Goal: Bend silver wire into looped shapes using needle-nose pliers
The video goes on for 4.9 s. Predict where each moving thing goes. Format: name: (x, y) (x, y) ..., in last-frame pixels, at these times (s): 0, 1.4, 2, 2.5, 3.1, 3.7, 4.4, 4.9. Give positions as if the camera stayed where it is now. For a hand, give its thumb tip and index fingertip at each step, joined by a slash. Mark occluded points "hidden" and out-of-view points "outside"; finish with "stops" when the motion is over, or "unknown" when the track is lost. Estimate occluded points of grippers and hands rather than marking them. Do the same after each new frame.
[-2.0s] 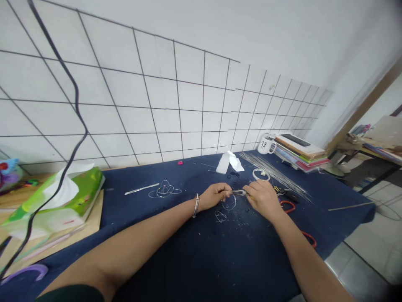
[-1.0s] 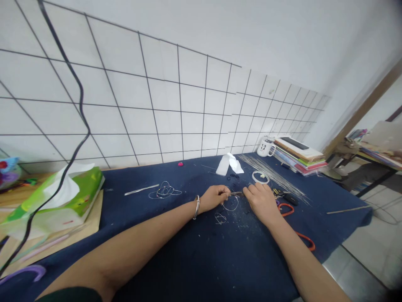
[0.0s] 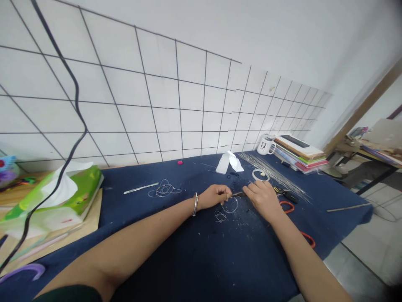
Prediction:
needle-nose pliers with yellow-black handles: (243, 193) (243, 197) (229, 209) (249, 191) (242, 192) stops
left hand: (230, 196)/(230, 198) (229, 196)/(233, 197) (231, 194)/(236, 195) (230, 190)/(234, 191) stops
right hand: (248, 192)/(245, 190) (242, 198)/(242, 200) (235, 208)/(230, 205) (253, 193)/(248, 188) (248, 193)/(244, 187) stops

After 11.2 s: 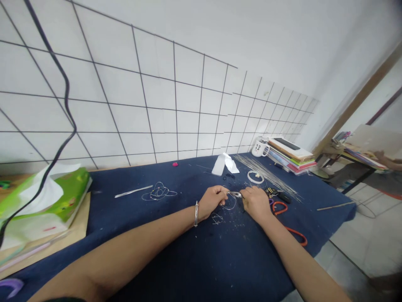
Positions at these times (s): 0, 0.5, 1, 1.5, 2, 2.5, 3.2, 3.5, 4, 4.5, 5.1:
left hand: (226, 194)/(229, 195) (226, 194)/(229, 195) (227, 194)/(229, 196) (226, 194)/(228, 196) (226, 192)/(228, 193) (228, 192)/(230, 194) (228, 191)/(228, 194) (226, 190)/(226, 193) (228, 191)/(228, 194) (230, 198)/(231, 199) (233, 201)/(234, 199)

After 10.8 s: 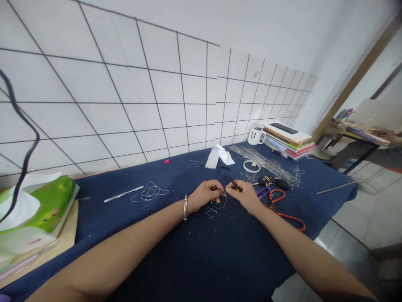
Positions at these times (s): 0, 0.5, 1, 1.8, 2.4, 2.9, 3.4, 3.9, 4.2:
right hand: (230, 189)/(229, 190) (229, 190)/(228, 191) (229, 190)/(228, 191) (235, 189)/(236, 188) (237, 191)/(236, 189) (237, 191)/(237, 190) (236, 193)/(237, 191) stops

